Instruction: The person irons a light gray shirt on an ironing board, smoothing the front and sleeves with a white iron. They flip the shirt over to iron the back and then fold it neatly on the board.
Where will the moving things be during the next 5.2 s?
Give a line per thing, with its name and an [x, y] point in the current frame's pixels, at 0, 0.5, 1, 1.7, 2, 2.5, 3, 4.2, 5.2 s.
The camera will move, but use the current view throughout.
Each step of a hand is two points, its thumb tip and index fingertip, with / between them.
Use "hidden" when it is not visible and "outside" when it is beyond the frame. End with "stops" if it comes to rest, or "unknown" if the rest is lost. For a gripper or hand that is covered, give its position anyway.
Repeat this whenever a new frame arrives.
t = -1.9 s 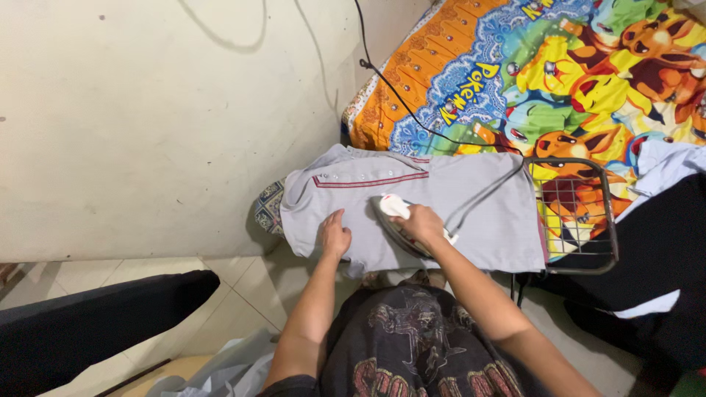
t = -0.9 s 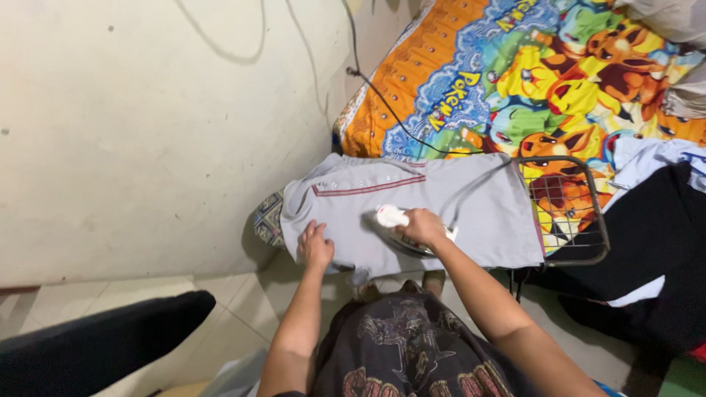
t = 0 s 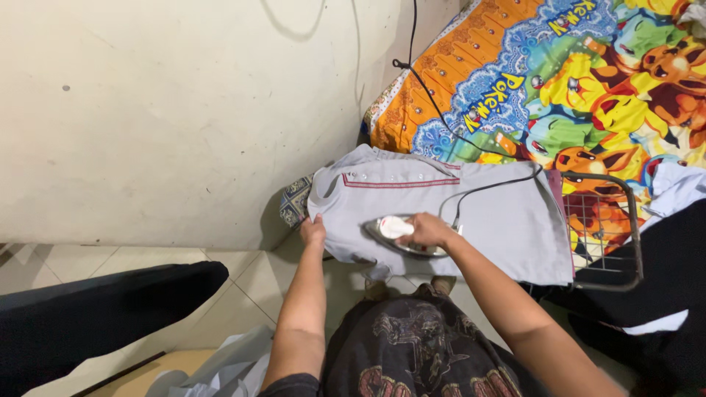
white clothes iron: [408, 235] [383, 225] [393, 232] [421, 228] [404, 230] [384, 223] [413, 225] [385, 222] [382, 220]
right hand: [398, 244]/[404, 233] [370, 218]/[385, 218] [376, 226]/[392, 231] [408, 214]/[421, 221] [392, 227]/[405, 230] [364, 217]/[380, 220] [398, 218]/[411, 221] [381, 207]/[380, 213] [374, 203]/[377, 221]

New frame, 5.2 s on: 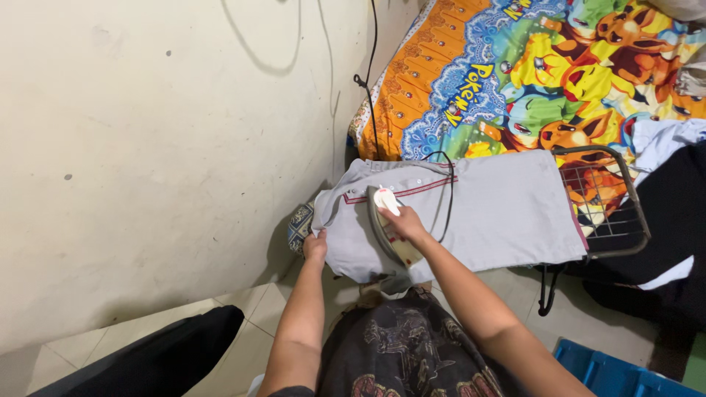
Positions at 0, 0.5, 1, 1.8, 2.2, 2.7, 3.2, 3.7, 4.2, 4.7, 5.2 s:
white clothes iron: [393, 224] [375, 240] [370, 240] [431, 229] [418, 244] [388, 242] [422, 238] [392, 221] [396, 251] [377, 243] [406, 241]
left hand: [325, 225]/[322, 230] [324, 231]/[326, 241] [320, 233]/[325, 236] [336, 235]/[333, 235] [336, 236]/[334, 235] [332, 233]/[329, 234] [350, 246]/[348, 235] [359, 250]/[354, 225] [343, 243]/[344, 229] [332, 243]/[323, 243] [332, 242]/[322, 244]
right hand: [380, 209]/[388, 225] [364, 248]/[370, 239] [359, 248]/[365, 239] [420, 220]/[430, 225] [415, 254]/[413, 248] [373, 240]/[379, 235] [410, 225]/[418, 237] [381, 206]/[387, 220] [388, 256]/[391, 249] [365, 245]/[371, 238] [396, 237]/[404, 237]

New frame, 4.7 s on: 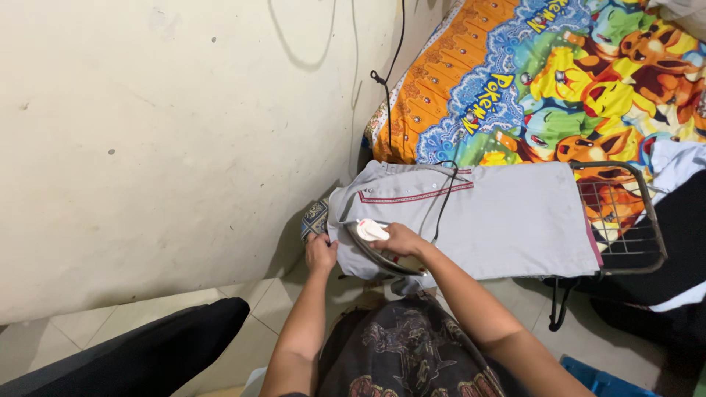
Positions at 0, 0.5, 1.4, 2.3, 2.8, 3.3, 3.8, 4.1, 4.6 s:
white clothes iron: [384, 246] [413, 247] [383, 245] [421, 239] [392, 248] [422, 243] [398, 220] [411, 235] [437, 236]
left hand: [338, 242]/[329, 241] [338, 242]/[328, 243] [332, 236]/[330, 237] [342, 230]/[326, 227] [329, 225]/[327, 228] stops
right hand: [372, 247]/[378, 241] [403, 242]/[411, 243] [380, 245]/[380, 235] [423, 235]/[423, 228] [385, 250]/[388, 239] [411, 233]/[416, 236] [387, 206]/[390, 216] [402, 223]/[407, 232] [430, 221]/[434, 228]

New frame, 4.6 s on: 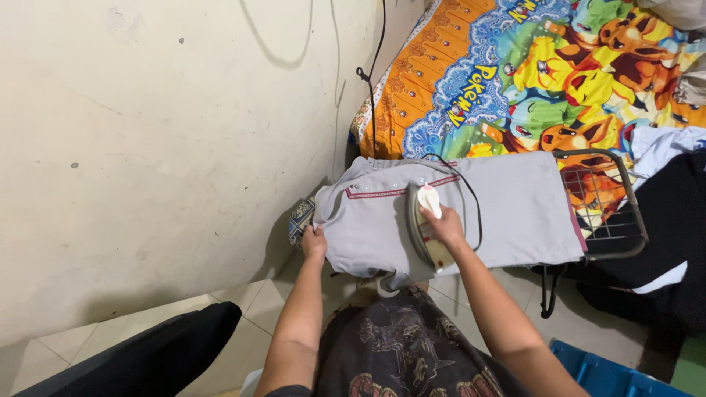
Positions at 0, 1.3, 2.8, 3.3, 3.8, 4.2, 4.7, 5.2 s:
white clothes iron: [430, 224] [403, 241] [432, 227] [482, 219] [432, 202] [460, 207] [453, 239] [415, 246]
light gray shirt with red trim: [448, 214] [447, 212] [402, 213] [402, 213] [402, 213] [402, 213] [397, 212] [408, 211]
left hand: [321, 221]/[316, 225] [333, 227]/[322, 226] [372, 243]/[359, 222] [372, 241]/[357, 220] [371, 245]/[359, 221] [372, 246]/[354, 227] [355, 248]/[361, 251] [355, 260]/[346, 268]
right hand: [422, 209]/[426, 215] [400, 238]/[400, 231] [430, 226]/[427, 220] [481, 213]/[478, 214] [427, 198]/[429, 199] [456, 204]/[455, 204] [461, 245]/[456, 244] [413, 252]/[412, 248]

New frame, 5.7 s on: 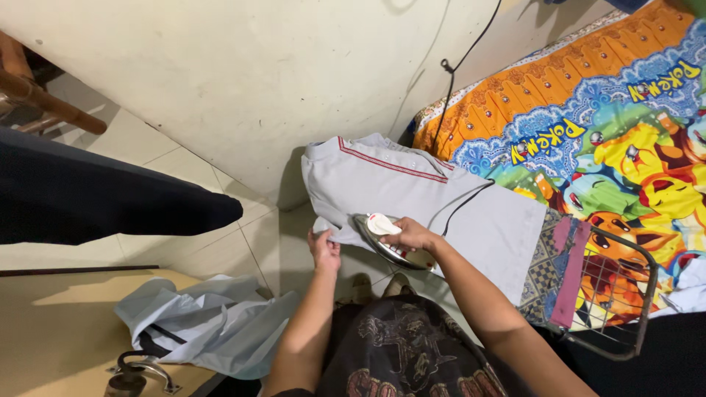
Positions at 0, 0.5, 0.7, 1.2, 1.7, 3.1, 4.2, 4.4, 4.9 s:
white clothes iron: [394, 239] [406, 214] [433, 222] [481, 254] [485, 264] [470, 239] [539, 276] stops
left hand: [330, 229]/[310, 225] [363, 225]/[350, 200] [378, 236]/[375, 209] [409, 257]/[412, 226] [406, 259]/[409, 225] [406, 262]/[405, 223] [418, 270]/[423, 267] [420, 261]/[422, 259] [425, 261]/[422, 253]
right hand: [382, 241]/[387, 241] [397, 196]/[405, 205] [428, 203]/[433, 211] [484, 235]/[484, 244] [490, 248]/[491, 257] [474, 226]/[474, 230] [516, 271]/[547, 264] [461, 303]/[480, 265] [462, 290]/[459, 282]

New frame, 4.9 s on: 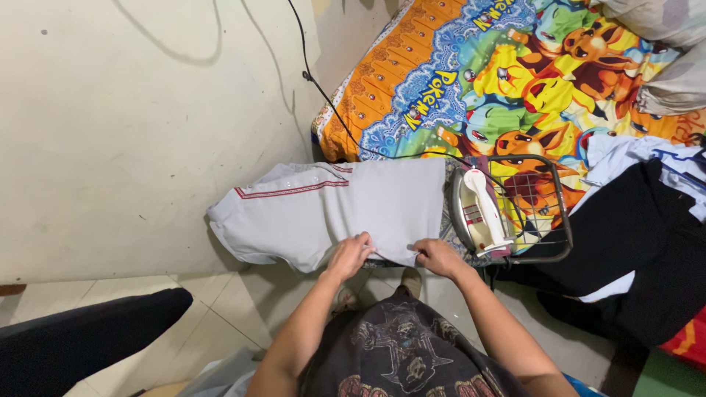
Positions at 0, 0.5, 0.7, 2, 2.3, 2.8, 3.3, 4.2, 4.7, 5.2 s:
white clothes iron: [478, 211] [478, 211] [478, 211] [421, 247] [415, 209] [405, 228] [392, 204] [391, 212] [402, 229] [410, 222]
light gray shirt with red trim: [333, 213] [333, 212] [336, 219] [336, 210] [334, 211] [333, 213] [331, 212] [337, 218] [357, 217] [356, 214]
left hand: [374, 249]/[368, 243] [325, 259]/[336, 252] [328, 274]/[339, 268] [326, 201]/[323, 195] [326, 213]/[322, 202] [327, 212]/[322, 201] [329, 209]/[322, 199] [303, 211]/[299, 193] [252, 205]/[239, 195] [237, 223]/[235, 213]
right hand: [420, 255]/[414, 249] [424, 279]/[427, 276] [428, 296]/[431, 292] [413, 243]/[417, 243] [404, 196]/[408, 205] [393, 224]/[396, 226] [380, 196]/[384, 201] [381, 204]/[386, 210] [399, 230]/[400, 230] [405, 222]/[408, 223]

